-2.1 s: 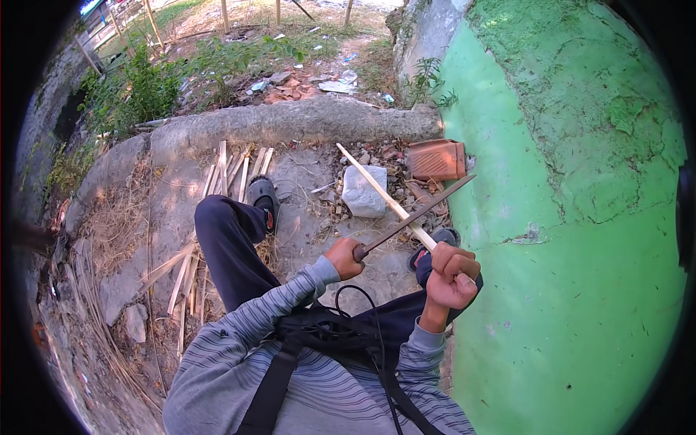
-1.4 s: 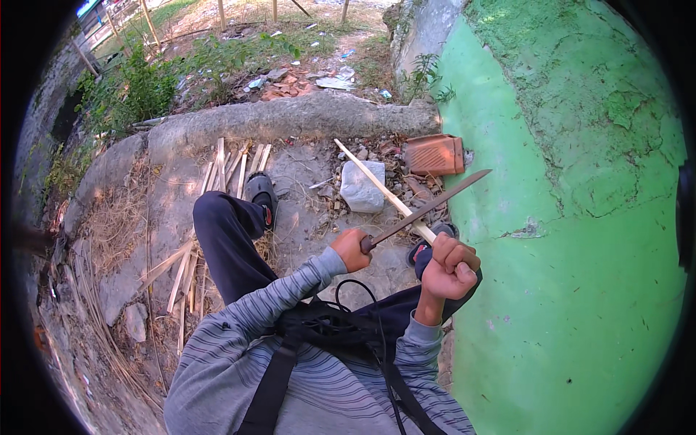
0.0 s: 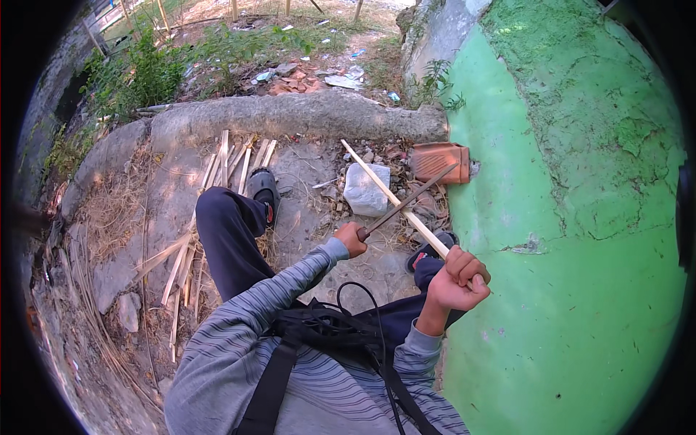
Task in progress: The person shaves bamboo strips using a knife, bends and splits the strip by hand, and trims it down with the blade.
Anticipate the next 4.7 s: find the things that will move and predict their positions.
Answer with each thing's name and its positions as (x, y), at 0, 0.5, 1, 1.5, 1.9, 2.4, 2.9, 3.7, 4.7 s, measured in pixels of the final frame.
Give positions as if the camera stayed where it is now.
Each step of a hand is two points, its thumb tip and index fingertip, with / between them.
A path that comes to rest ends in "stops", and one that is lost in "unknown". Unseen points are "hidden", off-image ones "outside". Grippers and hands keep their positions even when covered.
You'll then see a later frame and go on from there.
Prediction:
long machete knife with brown handle: (405, 203) (408, 203) (394, 196) (396, 194) (421, 211) (399, 198) (430, 215) (397, 201) (384, 203)
long pale bamboo strip: (403, 210) (408, 208) (401, 208) (400, 206) (407, 214) (411, 224) (415, 225) (414, 240) (431, 229)
left hand: (364, 241)/(359, 239) (363, 242)/(361, 239) (353, 235)/(352, 232) (353, 235)/(350, 234) (361, 243)/(360, 240) (357, 236)/(355, 233) (368, 246)/(367, 242) (352, 238)/(352, 236) (350, 246)/(347, 243)
right hand: (477, 276)/(467, 282) (486, 274)/(473, 282) (483, 280)/(464, 287) (490, 264)/(467, 283) (489, 267)/(467, 283) (504, 290)/(477, 302) (492, 283)/(468, 297) (522, 328)/(491, 332) (564, 319)/(534, 332)

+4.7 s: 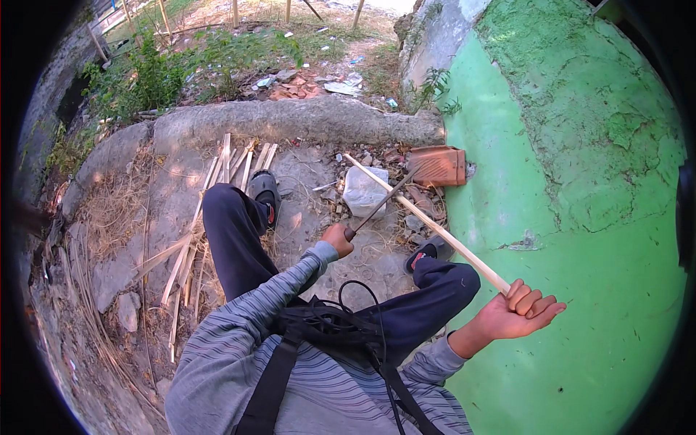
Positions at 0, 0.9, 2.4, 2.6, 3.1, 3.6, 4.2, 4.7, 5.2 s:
long machete knife with brown handle: (383, 202) (357, 201) (342, 183) (349, 183) (340, 200) (359, 202) (482, 206) (475, 268) (458, 291)
long pale bamboo strip: (428, 222) (411, 225) (343, 264) (344, 270) stops
left hand: (350, 245)/(347, 241) (331, 238)/(327, 236) (336, 239)/(333, 236) (333, 237)/(332, 237) (339, 242)/(327, 230) (344, 259)/(332, 229) (337, 247)/(338, 242) (317, 256)/(309, 226) (301, 252)/(270, 217)
right hand: (561, 302)/(532, 316) (532, 286)/(503, 299) (327, 222)/(325, 230) (321, 229)/(325, 237) (329, 226)/(322, 231) (352, 213)/(342, 213) (477, 229)/(468, 216) (466, 292)/(457, 283) (451, 307)/(445, 306)

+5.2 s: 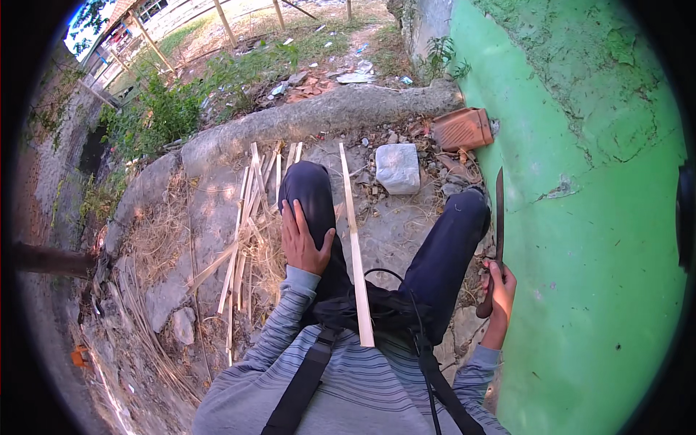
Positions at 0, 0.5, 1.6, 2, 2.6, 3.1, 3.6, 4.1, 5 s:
long machete knife with brown handle: (499, 245) (478, 295) hidden hidden hidden hidden hidden hidden hidden
long pale bamboo strip: (355, 239) (355, 239) (343, 231) (282, 123) (340, 47) (368, 52) (373, 58) (376, 75) (401, 74)
left hand: (332, 230)/(296, 202) (326, 230)/(295, 200) (354, 261)/(362, 248) (288, 115)/(297, 110) outside outside (385, 3)/(379, 7) (381, 17)/(375, 19) (414, 21)/(413, 26)
right hand: (494, 262)/(489, 263) (468, 308)/(473, 313) (434, 323)/(440, 325) (433, 317)/(438, 319) (499, 196)/(499, 186) (365, 142)/(379, 137) (367, 155)/(379, 148) (380, 157)/(384, 154) (404, 104)/(414, 91)

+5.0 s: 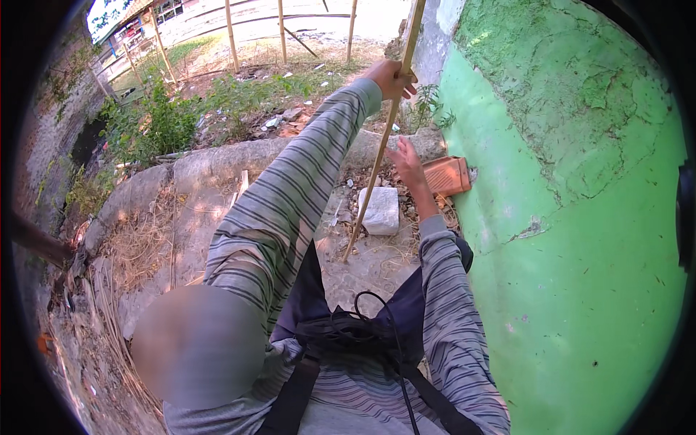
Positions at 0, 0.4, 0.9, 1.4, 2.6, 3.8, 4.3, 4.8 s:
long pale bamboo strip: (389, 125) (383, 126) (385, 130) (369, 133) (375, 130) (361, 162) (360, 161) (357, 154)
left hand: (406, 78)/(404, 82) (415, 81)/(419, 74) (423, 38)/(431, 36) (412, 7)/(426, 24) (424, 7)/(443, 20) (387, 0)/(404, 7) (383, 0)/(400, 16) (377, 6)/(394, 23)
right hand: (388, 151)/(398, 140) (377, 129)/(367, 130) (363, 133)/(362, 125) (351, 142)/(396, 129) (303, 151)/(310, 143) (477, 287)/(478, 283) (405, 364)/(415, 374) (397, 354)/(403, 360)

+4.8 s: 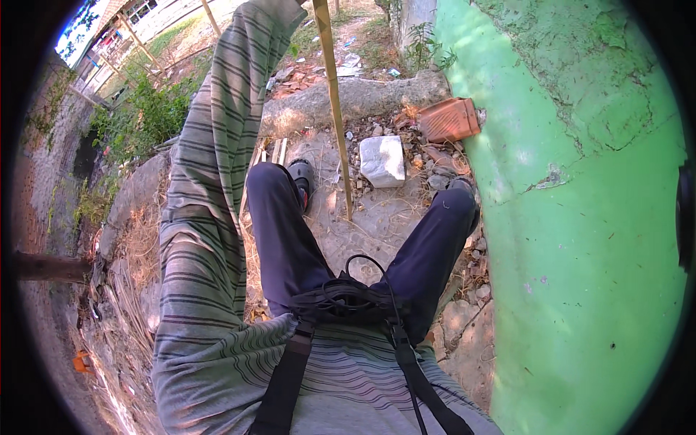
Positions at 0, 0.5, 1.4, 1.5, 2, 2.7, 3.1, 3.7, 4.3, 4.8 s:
long machete knife with brown handle: hidden hidden (518, 86) (489, 36) outside outside outside (268, 40) (287, 132) (286, 139)
long pale bamboo strip: (335, 100) (334, 68) (330, 49) (327, 48) (332, 40) (340, 53) (357, 83) (481, 139) (476, 230) (452, 211)
left hand: outside outside outside outside outside outside outside (273, 31)/(310, 49) (299, 127)/(312, 127) (300, 128)/(309, 126)
right hand: (414, 313)/(420, 319) (431, 322)/(433, 325) (494, 171)/(491, 159) (467, 138)/(461, 127) (404, 13)/(411, 14) (400, 43)/(418, 37) (405, 51)/(392, 43) (533, 115)/(524, 110) (586, 220)/(551, 245) (577, 300)/(547, 292)

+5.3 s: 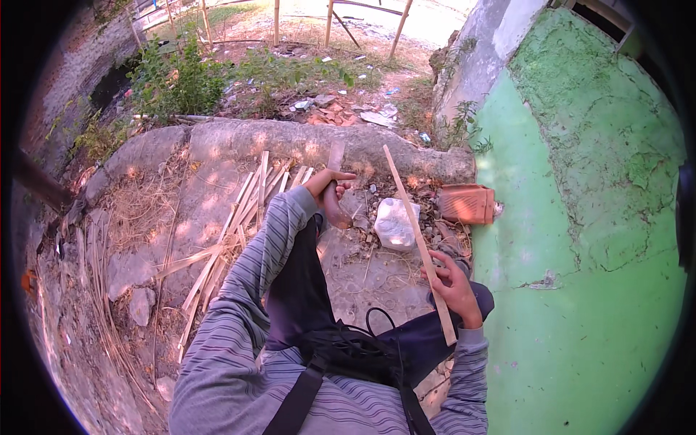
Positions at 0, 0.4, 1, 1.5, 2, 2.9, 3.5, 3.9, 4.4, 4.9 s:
long machete knife with brown handle: (332, 182) (335, 187) (368, 208) (388, 246) (378, 237) (395, 265) (399, 264) (406, 273) (396, 253) (397, 249)
long pale bamboo strip: (420, 239) (409, 241) (407, 241) (419, 244) (415, 246) (400, 247) stops
left hand: (350, 175)/(353, 178) (351, 183)/(352, 188) (374, 221)/(378, 217) (370, 261)/(385, 237) (371, 260)/(354, 258) (363, 280)/(358, 268) (353, 274)/(352, 269) (356, 277)/(355, 273) (354, 267)/(354, 263) (357, 268)/(356, 263)
right hand: (432, 281)/(434, 254) (413, 288)/(427, 265) (407, 284)/(405, 275) (419, 278)/(414, 268) (415, 281)/(409, 275) (401, 302)/(392, 295) (404, 301)/(401, 300) (403, 302)/(399, 302) (403, 304)/(396, 305) (402, 307)/(395, 308)

